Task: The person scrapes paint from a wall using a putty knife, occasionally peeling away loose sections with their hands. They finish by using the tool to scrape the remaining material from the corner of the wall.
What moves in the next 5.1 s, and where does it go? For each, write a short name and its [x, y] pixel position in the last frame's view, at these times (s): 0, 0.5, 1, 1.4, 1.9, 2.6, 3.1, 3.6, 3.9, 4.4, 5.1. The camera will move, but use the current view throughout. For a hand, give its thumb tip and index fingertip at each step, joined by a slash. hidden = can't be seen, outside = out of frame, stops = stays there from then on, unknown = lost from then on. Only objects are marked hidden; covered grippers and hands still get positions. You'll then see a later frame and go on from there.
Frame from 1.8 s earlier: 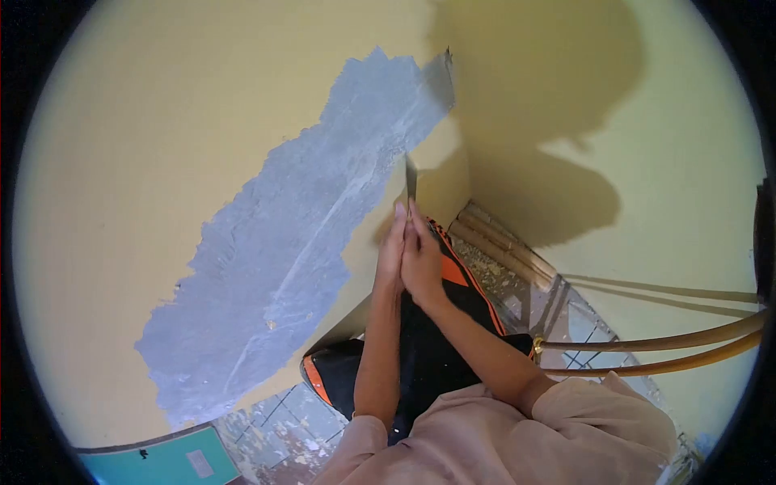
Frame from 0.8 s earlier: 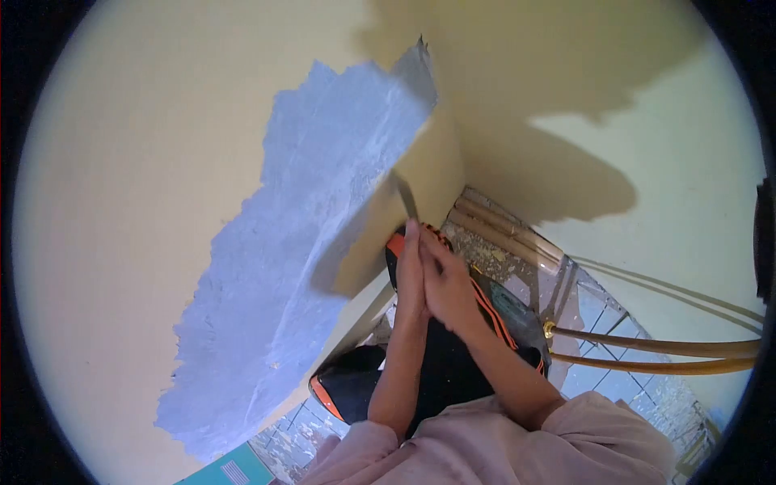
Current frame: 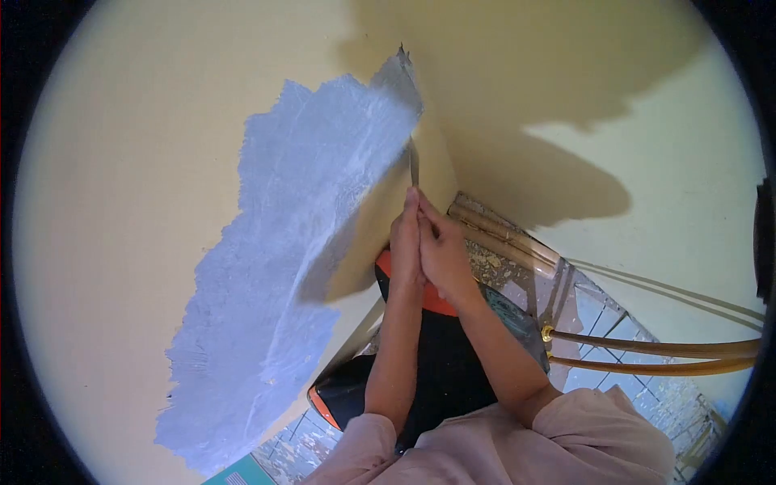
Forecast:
putty knife with black and yellow handle: [416, 188] [423, 189] [426, 192] [429, 188] [398, 236] [404, 230] [436, 187] [441, 183] [436, 178] [439, 156] [400, 240]
left hand: [409, 194]/[428, 200] [403, 202]/[431, 209] [413, 189]/[438, 188] [426, 199]/[446, 208] [392, 235]/[421, 241] [396, 220]/[424, 227] [429, 189]/[446, 194] [436, 186]/[458, 193] [416, 179]/[447, 192] [435, 169]/[456, 178] [393, 239]/[418, 248]
right hand: [421, 217]/[414, 200] [434, 217]/[429, 198] [438, 215]/[434, 194] [440, 214]/[431, 199] [410, 259]/[404, 239] [413, 248]/[412, 230] [445, 206]/[439, 192] [451, 209]/[443, 196] [446, 199]/[440, 183] [450, 187]/[444, 171] [411, 265]/[407, 245]

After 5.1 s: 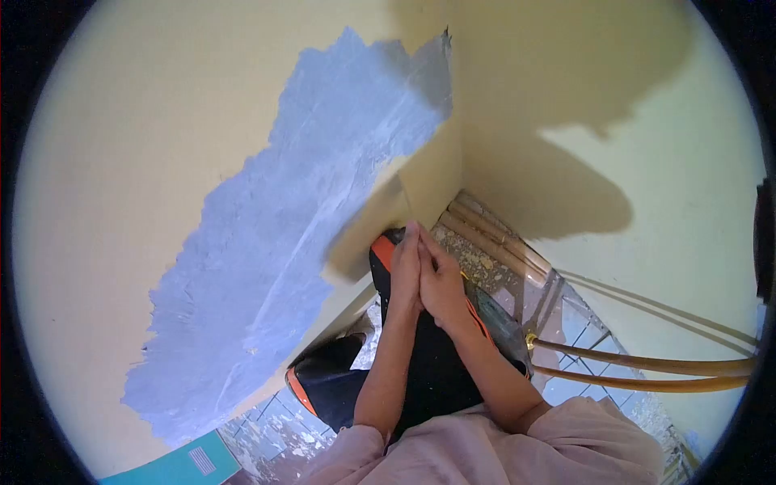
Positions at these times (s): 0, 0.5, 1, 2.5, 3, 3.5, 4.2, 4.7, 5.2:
putty knife with black and yellow handle: [413, 221] [405, 233] [366, 262] [367, 253] [373, 249] [380, 304] [364, 251] stops
left hand: [408, 218]/[429, 232] [397, 230]/[420, 241] [358, 262]/[384, 276] [366, 259]/[390, 275] [364, 250]/[391, 262] [372, 311]/[399, 315] [357, 255]/[383, 268] [353, 247]/[387, 259] [361, 252]/[391, 264]
right hand: [422, 248]/[419, 227] [410, 258]/[410, 235] [369, 287]/[369, 267] [370, 290]/[371, 266] [375, 284]/[376, 262] [384, 335]/[384, 312] [364, 282]/[366, 262] stops

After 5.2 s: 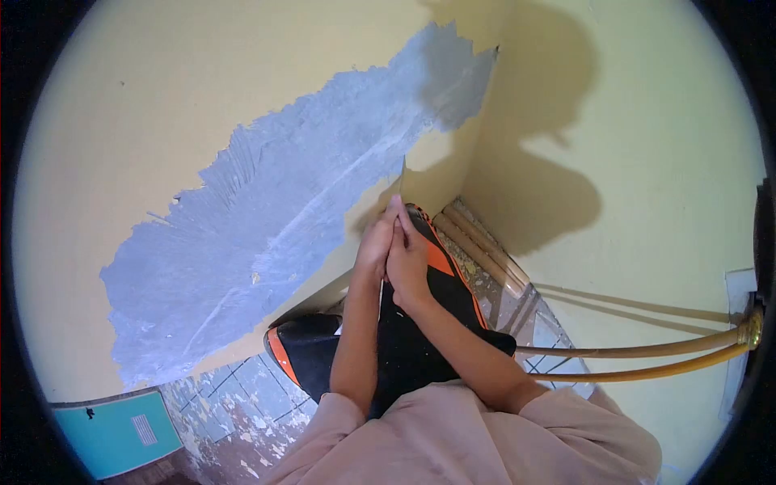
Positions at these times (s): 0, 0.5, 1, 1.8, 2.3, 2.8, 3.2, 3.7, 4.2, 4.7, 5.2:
putty knife with black and yellow handle: [400, 199] [419, 260] [407, 225] [411, 206] [410, 192] [408, 195] [417, 198] [416, 189] [406, 215] [410, 203] [408, 206]
left hand: [394, 199]/[415, 219] [416, 263]/[431, 277] [402, 226]/[417, 242] [401, 198]/[421, 216] [412, 182]/[418, 206] [401, 191]/[420, 216] [419, 185]/[433, 208] [416, 176]/[419, 201] [404, 214]/[415, 222] [408, 200]/[420, 214] [409, 205]/[417, 218]
right hand: [400, 224]/[400, 207] [421, 285]/[421, 265] [411, 254]/[411, 236] [412, 242]/[414, 221] [410, 228]/[410, 209] [411, 245]/[413, 224] [427, 223]/[427, 205] [416, 219]/[416, 204] [411, 241]/[411, 222] [412, 230]/[413, 215] [410, 239]/[413, 224]

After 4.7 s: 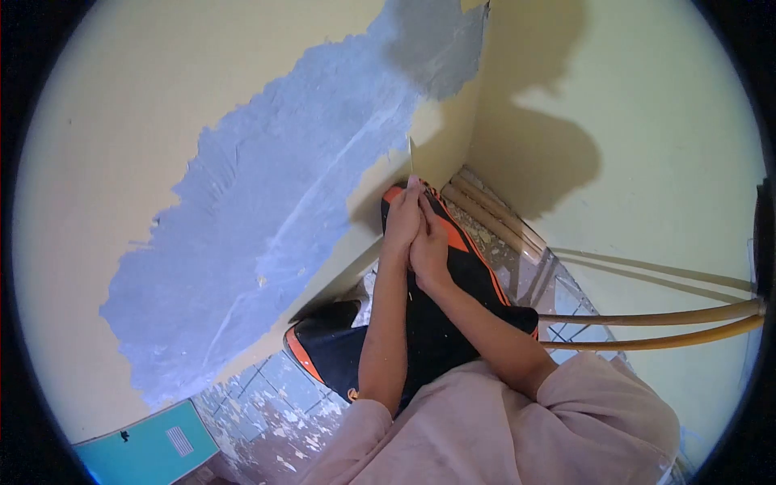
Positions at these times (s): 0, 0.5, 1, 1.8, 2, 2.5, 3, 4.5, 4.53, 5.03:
putty knife with black and yellow handle: [415, 179] [413, 184] [414, 189] [432, 144] [436, 213] [413, 245] [421, 213] [393, 231] [399, 231] [395, 220]
left hand: [412, 177]/[427, 190] [413, 183]/[425, 195] [409, 180]/[420, 193] [432, 142]/[435, 159] [430, 204]/[449, 210] [390, 247]/[408, 242] [426, 263]/[439, 257] [388, 208]/[402, 199] [394, 204]/[407, 198] [393, 182]/[402, 172]
right hand: [420, 209]/[419, 192] [419, 219]/[421, 202] [420, 216]/[419, 197] [439, 186]/[437, 169] [455, 241]/[454, 219] [460, 257]/[446, 241] [551, 163]/[506, 199] [423, 297]/[416, 300] [424, 294]/[417, 297] [407, 232]/[409, 243]

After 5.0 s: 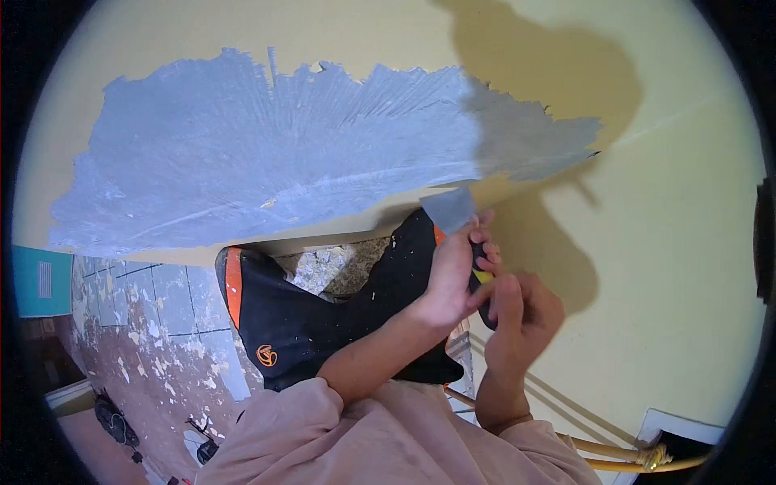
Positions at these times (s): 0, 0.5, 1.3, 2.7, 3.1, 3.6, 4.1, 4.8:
putty knife with black and yellow handle: [473, 249] [458, 237] [459, 245] [488, 301] [481, 229] [496, 242] [490, 279] [479, 292]
left hand: [473, 217]/[484, 215] [463, 207]/[472, 200] [467, 214]/[479, 209] [342, 273]/[367, 271] [370, 223]/[385, 231] [463, 223]/[464, 244] [476, 267]/[471, 273] [442, 262]/[462, 271]
right hand: [513, 271]/[495, 276] [530, 300]/[531, 301] [506, 315]/[520, 318] [501, 335]/[508, 302] [506, 252]/[497, 222] [501, 269]/[494, 248] [504, 315]/[501, 289] [497, 312]/[492, 290]

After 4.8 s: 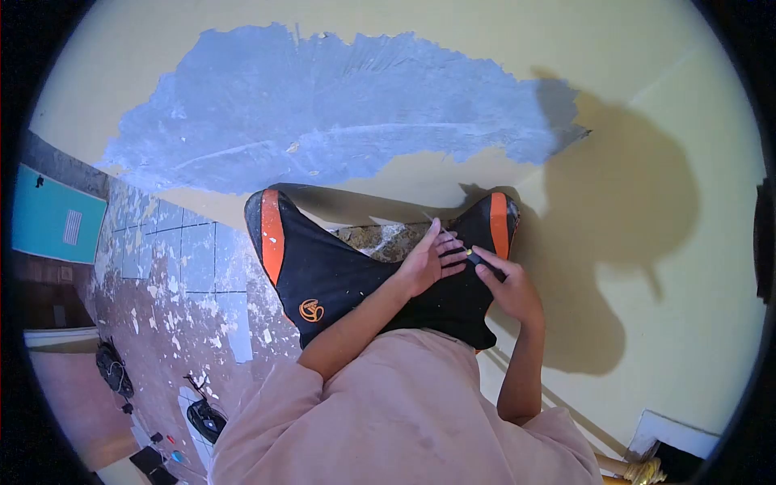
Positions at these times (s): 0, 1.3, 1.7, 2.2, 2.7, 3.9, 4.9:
putty knife with black and yellow handle: [467, 252] [489, 175] [498, 183] [474, 190] [493, 184] [459, 190] [433, 176]
left hand: [434, 219]/[456, 237] [469, 167]/[490, 163] [470, 175]/[490, 178] [446, 175]/[471, 177] [469, 174]/[487, 178] [470, 185]/[479, 178] [445, 173]/[452, 166]
right hand: [480, 269]/[478, 250] [512, 191]/[508, 181] [510, 196]/[506, 186] [487, 202]/[483, 189] [505, 197]/[504, 184] [450, 225]/[455, 233] [421, 213]/[443, 216]

